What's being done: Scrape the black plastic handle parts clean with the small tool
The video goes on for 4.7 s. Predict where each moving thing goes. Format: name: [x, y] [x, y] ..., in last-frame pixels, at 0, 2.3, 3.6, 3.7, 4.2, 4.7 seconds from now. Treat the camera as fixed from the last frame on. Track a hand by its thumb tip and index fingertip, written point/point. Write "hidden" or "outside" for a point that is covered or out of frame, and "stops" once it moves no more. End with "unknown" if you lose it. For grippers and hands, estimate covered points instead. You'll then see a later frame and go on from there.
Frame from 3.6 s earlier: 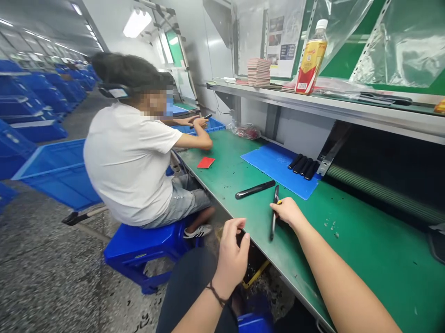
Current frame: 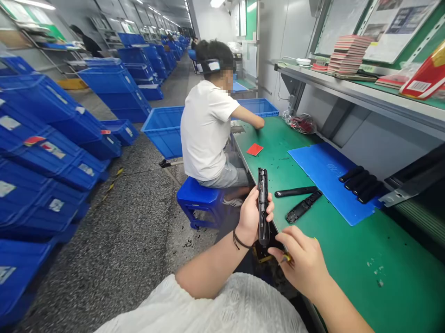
yellow craft knife: [288, 257] [354, 245] [325, 249] [326, 250] [305, 248] [291, 242]
black plastic handle part: [264, 207] [298, 238] [285, 206] [282, 206] [262, 194] [266, 199]
left hand: [262, 188]/[266, 193] [302, 230]/[307, 212] [288, 193]/[287, 181] [287, 190]/[288, 182] [263, 177]/[261, 184] [265, 182]/[264, 187]
right hand: [276, 243]/[275, 239] [301, 238]/[312, 241] [267, 259]/[287, 256] [270, 252]/[288, 256] [285, 240]/[282, 229] [280, 242]/[282, 228]

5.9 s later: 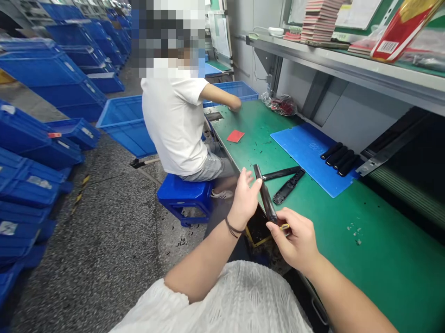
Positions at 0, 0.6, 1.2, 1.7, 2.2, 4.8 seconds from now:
yellow craft knife: [285, 227] [284, 231] [321, 223] [328, 226] [331, 223] [300, 224]
black plastic handle part: [266, 195] [260, 229] [268, 233] [271, 224] [278, 215] [252, 198]
left hand: [258, 177]/[250, 170] [264, 214]/[261, 226] [269, 217]/[265, 226] [267, 207]/[267, 224] [273, 207]/[277, 228] [242, 158]/[251, 181]
right hand: [269, 223]/[272, 227] [265, 249]/[274, 233] [261, 249]/[283, 243] [267, 236]/[282, 228] [277, 221]/[288, 227] [246, 248]/[267, 238]

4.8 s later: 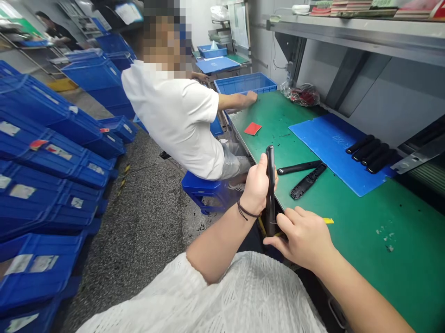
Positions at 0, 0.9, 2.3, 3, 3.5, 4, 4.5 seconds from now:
yellow craft knife: [321, 221] [351, 226] [292, 222] [297, 229] [300, 235] [360, 234] [318, 220]
black plastic handle part: [270, 191] [268, 187] [264, 196] [279, 216] [282, 225] [284, 215] [283, 205]
left hand: [261, 149]/[269, 173] [260, 184]/[265, 195] [245, 159]/[257, 177] [280, 202]/[273, 209] [279, 209]/[274, 214] [278, 198]/[275, 210] [278, 187]/[271, 206]
right hand: [263, 239]/[284, 232] [303, 223]/[291, 200] [280, 223]/[283, 218] [312, 224]/[300, 222] [279, 249]/[300, 244] [287, 237]/[306, 239] [298, 222]/[309, 216]

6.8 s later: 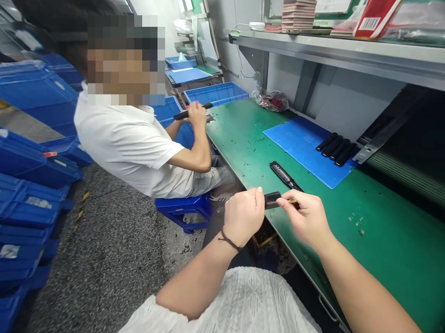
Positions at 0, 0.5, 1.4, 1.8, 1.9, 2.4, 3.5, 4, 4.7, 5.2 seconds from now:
yellow craft knife: [295, 204] [381, 180] outside outside outside outside [255, 262] [281, 275] outside [304, 290]
black plastic handle part: [270, 200] [280, 196] [273, 164] stops
black plastic handle part: hidden hidden outside outside outside [303, 301] [253, 226] [257, 228] [268, 248] [259, 285]
left hand: [260, 189]/[259, 206] [290, 201]/[288, 202] [290, 176]/[293, 170] [307, 226]/[326, 228] [322, 235]/[342, 234] [301, 281]/[321, 311] [245, 226]/[258, 231] [253, 221]/[263, 235] [266, 235]/[279, 232] [266, 284]/[276, 242]
right hand: [281, 198]/[285, 207] [362, 170]/[362, 176] outside outside outside [326, 321]/[337, 312] [244, 246]/[241, 247] [270, 256]/[268, 253] [280, 311]/[274, 309] [295, 286]/[294, 276]

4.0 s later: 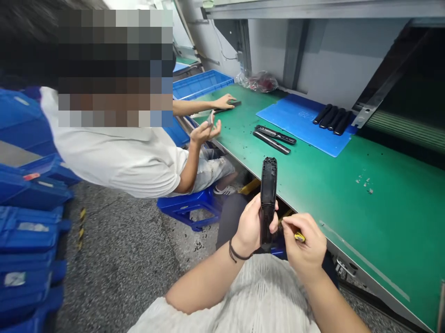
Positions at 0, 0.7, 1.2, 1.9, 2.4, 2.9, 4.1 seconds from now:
yellow craft knife: [299, 237] [326, 296] [323, 246] outside outside outside [295, 196]
black plastic handle part: [268, 200] [282, 215] [280, 246] [331, 266] [392, 259] [387, 232] [254, 171]
left hand: [262, 194]/[274, 205] [278, 203]/[290, 199] [289, 240]/[290, 205] [340, 237]/[343, 239] [409, 221]/[408, 233] [404, 198]/[398, 220] [246, 151]/[256, 159]
right hand: [285, 223]/[282, 220] [303, 269]/[298, 267] [314, 244]/[311, 236] [369, 252]/[398, 242] [442, 229]/outside [387, 244]/[402, 249] [251, 206]/[269, 211]

